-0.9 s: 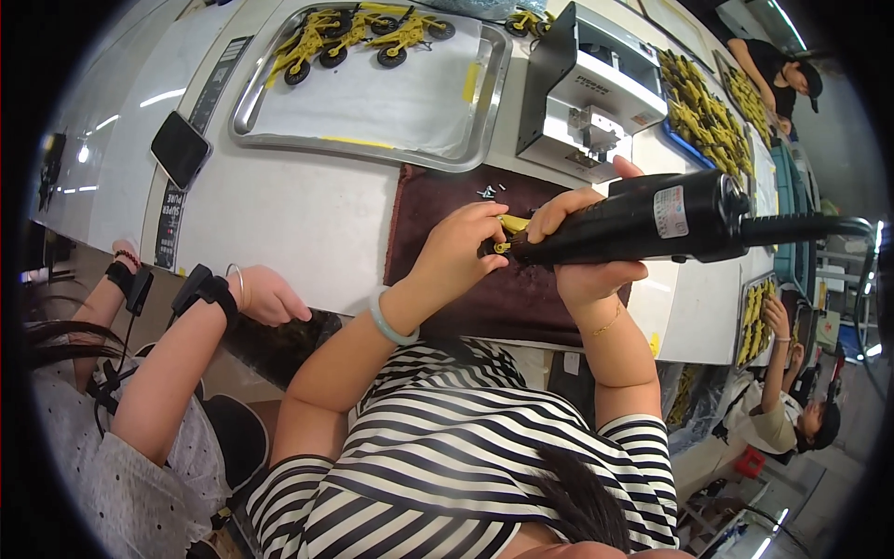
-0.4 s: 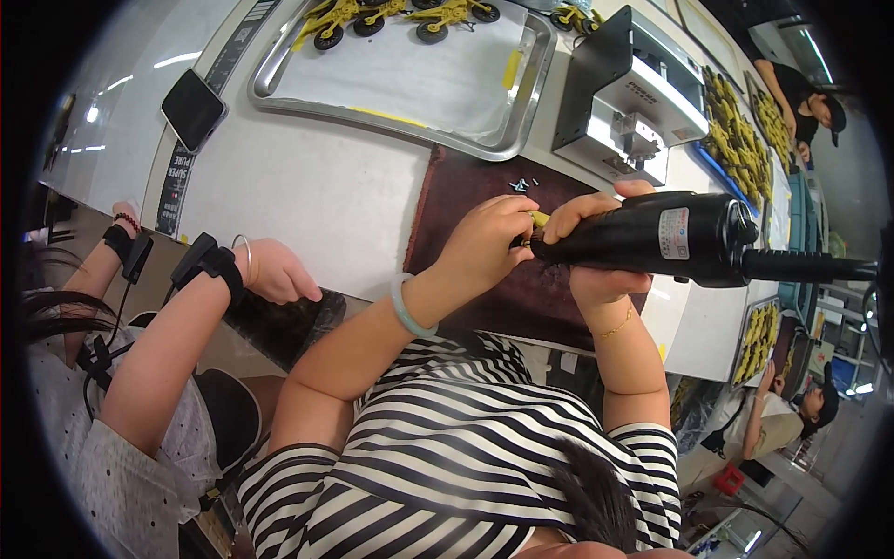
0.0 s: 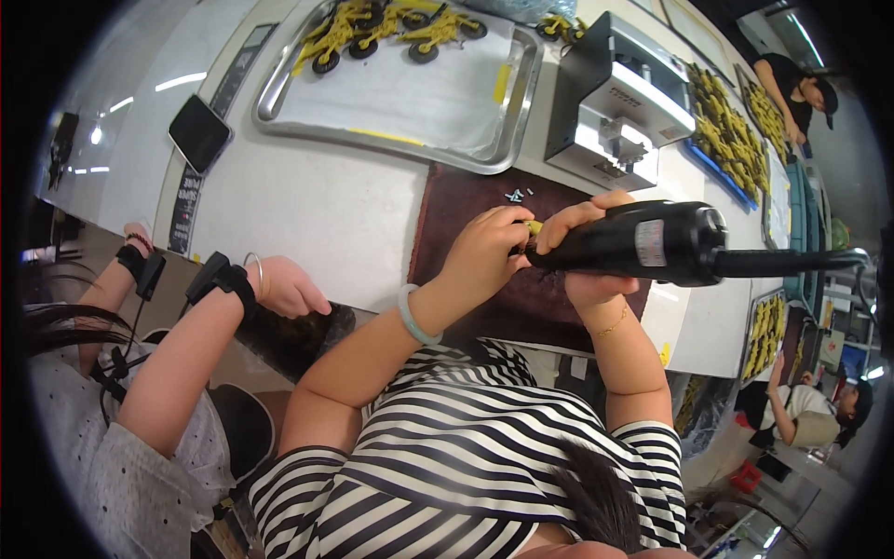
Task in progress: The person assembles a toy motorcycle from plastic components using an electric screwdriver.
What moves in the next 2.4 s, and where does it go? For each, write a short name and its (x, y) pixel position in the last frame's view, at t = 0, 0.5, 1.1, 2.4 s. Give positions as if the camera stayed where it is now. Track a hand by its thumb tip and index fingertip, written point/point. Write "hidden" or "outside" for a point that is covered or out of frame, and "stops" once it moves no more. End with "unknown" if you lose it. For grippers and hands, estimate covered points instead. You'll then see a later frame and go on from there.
black electric screwdriver: (624, 240) (703, 239) (645, 234) (641, 232)
yellow toy motorcycle: (534, 229) (558, 240) (535, 249) hidden
left hand: (528, 263)/(520, 247) (527, 262)/(525, 218) (518, 267)/(520, 229) (349, 330)/(333, 329)
right hand: (631, 299)/(573, 195) (757, 245)/(720, 183) (651, 237)/(663, 226) (645, 326)/(661, 311)

